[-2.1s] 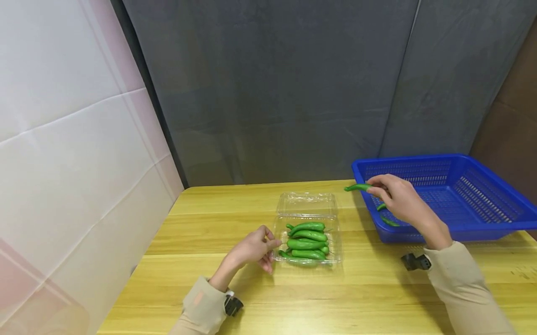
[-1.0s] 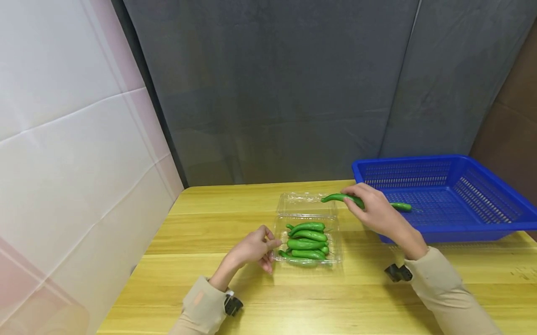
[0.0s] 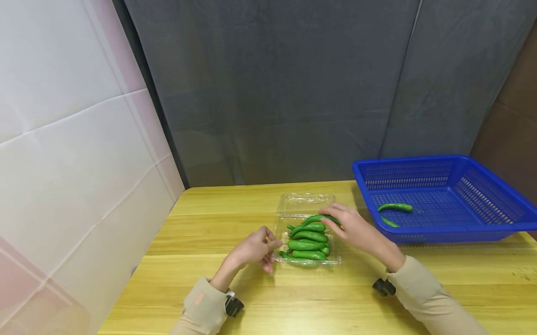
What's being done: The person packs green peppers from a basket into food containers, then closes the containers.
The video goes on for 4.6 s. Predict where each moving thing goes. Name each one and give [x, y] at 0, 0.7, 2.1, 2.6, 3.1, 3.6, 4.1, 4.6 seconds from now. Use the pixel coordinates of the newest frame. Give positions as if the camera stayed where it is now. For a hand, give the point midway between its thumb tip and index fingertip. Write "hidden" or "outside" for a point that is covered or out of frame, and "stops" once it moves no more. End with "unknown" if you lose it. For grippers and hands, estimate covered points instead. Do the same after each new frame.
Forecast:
dark green pepper: [318, 219] [311, 234] stops
right hand: [308, 215] [300, 231] [299, 234] [306, 222] [319, 207] [333, 198] [345, 194] [356, 195]

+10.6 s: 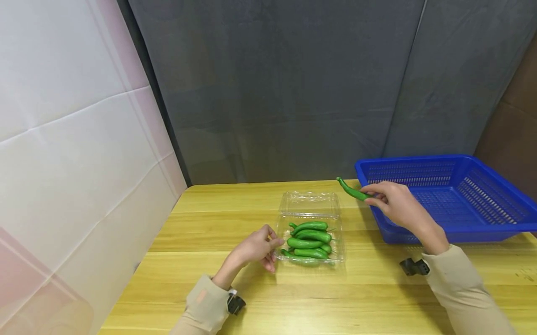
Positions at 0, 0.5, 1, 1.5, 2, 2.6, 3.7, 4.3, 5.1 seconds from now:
curved green pepper: [353, 192] [337, 201] [326, 212] [318, 220] [314, 225] [311, 227] stops
right hand: [351, 197] [334, 204] [323, 213] [316, 221] [311, 226] [307, 226] [307, 225] [309, 222] [334, 198]

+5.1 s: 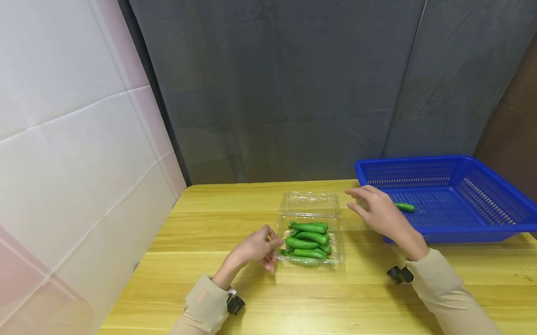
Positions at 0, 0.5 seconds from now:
right hand: [334, 198] [351, 189]

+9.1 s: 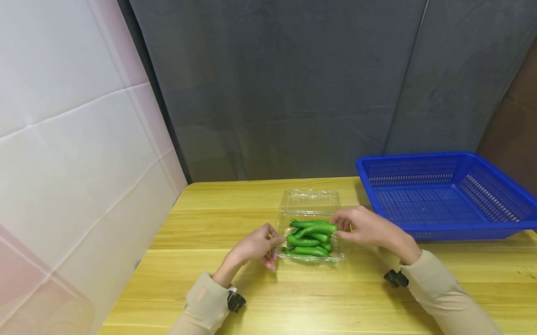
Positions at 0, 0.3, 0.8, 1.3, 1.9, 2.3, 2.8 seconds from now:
light green pepper: [317, 228] [314, 232] [312, 242] [310, 247] stops
right hand: [321, 230] [318, 235] [316, 242] [315, 250] [314, 247] [323, 232] [343, 212]

